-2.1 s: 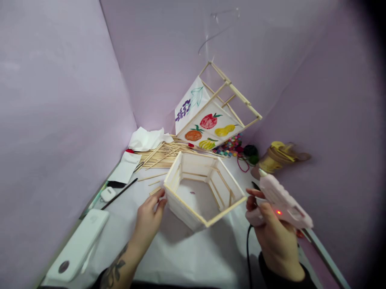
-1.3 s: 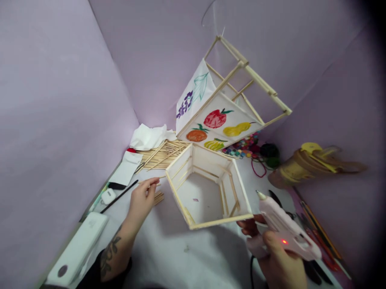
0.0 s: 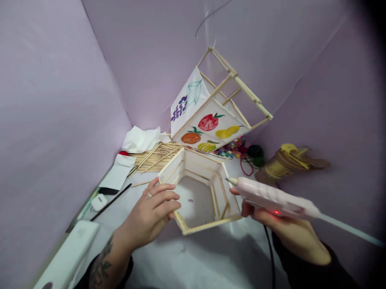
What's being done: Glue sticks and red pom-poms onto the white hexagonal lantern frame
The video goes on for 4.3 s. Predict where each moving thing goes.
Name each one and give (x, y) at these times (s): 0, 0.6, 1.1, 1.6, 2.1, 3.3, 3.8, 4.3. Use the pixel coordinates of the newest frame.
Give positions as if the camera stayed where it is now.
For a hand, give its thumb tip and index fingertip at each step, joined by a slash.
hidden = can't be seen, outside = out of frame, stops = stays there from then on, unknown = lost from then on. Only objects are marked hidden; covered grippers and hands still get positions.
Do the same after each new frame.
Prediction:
white paper-and-stick lantern frame: (200, 191) (199, 193) (202, 200) stops
pink hot glue gun: (271, 199) (257, 195) (282, 168) (287, 166) (267, 173) (262, 190) (260, 188) (260, 188)
short wooden stick: hidden hidden hidden hidden (185, 174) (219, 186) stops
left hand: (169, 208)/(180, 208) (166, 205)/(176, 205) (143, 195)/(148, 194) (138, 186)/(141, 190) (193, 172)/(186, 176) (231, 183)/(209, 181) stops
right hand: (249, 210)/(239, 193) (237, 209)/(232, 197) (270, 175)/(261, 171) (268, 173)/(260, 169) (250, 182)/(244, 177) (242, 201)/(250, 201) (240, 199)/(247, 200) (240, 196)/(245, 198)

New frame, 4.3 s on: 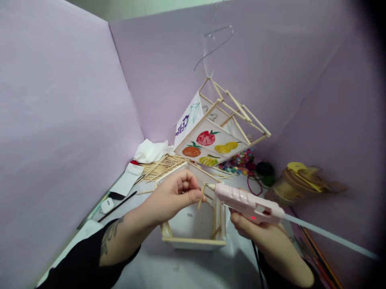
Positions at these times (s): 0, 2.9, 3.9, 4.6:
pink hot glue gun: (248, 204) (251, 193) (249, 211) (248, 211)
short wooden stick: (201, 197) outside (196, 196) (197, 197)
right hand: (226, 210)/(234, 213) (237, 199)/(231, 196) (242, 233)/(232, 229) (241, 232)/(238, 234)

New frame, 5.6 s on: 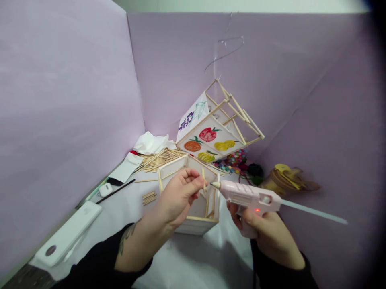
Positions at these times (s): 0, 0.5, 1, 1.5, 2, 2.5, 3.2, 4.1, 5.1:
pink hot glue gun: (249, 197) (247, 193) (247, 192) (248, 192) (247, 191) (246, 192) (253, 182) (295, 178) (290, 178)
left hand: (209, 178)/(197, 177) (218, 184)/(201, 183) (216, 184)/(201, 183) (215, 184)/(201, 183) (215, 184)/(201, 184) (215, 182)/(200, 183) (207, 180)/(188, 177) (184, 161)/(188, 160) (188, 161)/(190, 161)
right hand: (241, 211)/(229, 211) (238, 204)/(232, 206) (236, 204)/(232, 206) (237, 201)/(233, 206) (236, 201)/(234, 207) (234, 203)/(234, 210) (241, 188)/(234, 190) (281, 182)/(270, 176) (277, 182)/(264, 179)

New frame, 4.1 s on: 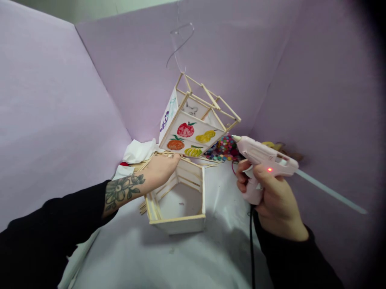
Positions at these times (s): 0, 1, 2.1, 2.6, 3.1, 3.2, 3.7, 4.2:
pink hot glue gun: (265, 158) (261, 159) (260, 160) (261, 159) (257, 160) (257, 159) (237, 162) (227, 168)
left hand: (169, 163)/(173, 161) (173, 163)/(176, 162) (164, 167)/(162, 173) (171, 165)/(171, 176) (171, 167)/(172, 175) (171, 166)/(172, 175) (132, 159)/(135, 165) (149, 177)/(152, 183)
right hand: (252, 165)/(245, 161) (248, 166)/(240, 165) (246, 167)/(240, 168) (248, 166)/(241, 163) (246, 166)/(239, 164) (246, 166)/(239, 165) (228, 168)/(224, 165) (222, 178)/(211, 175)

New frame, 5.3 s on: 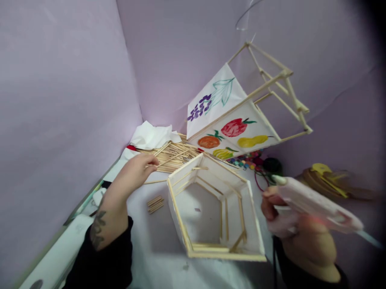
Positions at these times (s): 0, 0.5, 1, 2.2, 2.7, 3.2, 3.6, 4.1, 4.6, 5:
white paper-and-stick lantern frame: (213, 209) (213, 209) (213, 209) (213, 209) (210, 219) stops
pink hot glue gun: (314, 206) (313, 189) (361, 203) (278, 207) outside (292, 210) (310, 241) (289, 256) (286, 252) (283, 247)
short wooden stick: hidden hidden hidden hidden (131, 250) (168, 182) (199, 203) (212, 224) stops
right hand: (305, 219)/(272, 201) (310, 195)/(284, 185) (352, 210)/(318, 193) (270, 228)/(250, 214) (383, 282)/(299, 229) (273, 227)/(254, 210) (265, 240)/(267, 244) (255, 252)/(263, 260) (254, 249)/(263, 261) (255, 246)/(264, 258)

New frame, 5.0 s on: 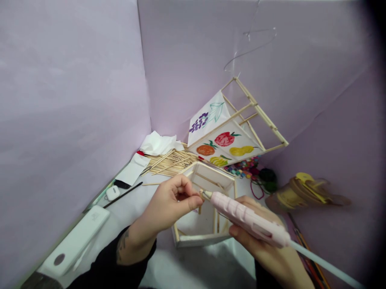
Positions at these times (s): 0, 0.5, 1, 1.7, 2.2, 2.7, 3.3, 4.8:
pink hot glue gun: (248, 218) (249, 219) (241, 225) (238, 222) (247, 224) (358, 217) outside (370, 220)
short wooden stick: (200, 201) (195, 191) (193, 187) (192, 187) (190, 186) (197, 178) hidden hidden
left hand: (204, 199)/(189, 197) (198, 187)/(175, 187) (194, 184)/(171, 184) (193, 184)/(170, 185) (192, 183)/(170, 183) (201, 179)/(187, 170) (198, 170)/(198, 175) (195, 160)/(193, 160)
right hand: (230, 218)/(235, 227) (227, 221)/(230, 223) (223, 225)/(228, 232) (225, 222)/(228, 231) (231, 230)/(237, 234) (313, 215)/(307, 209) (333, 219)/(329, 216) (326, 217)/(319, 212)

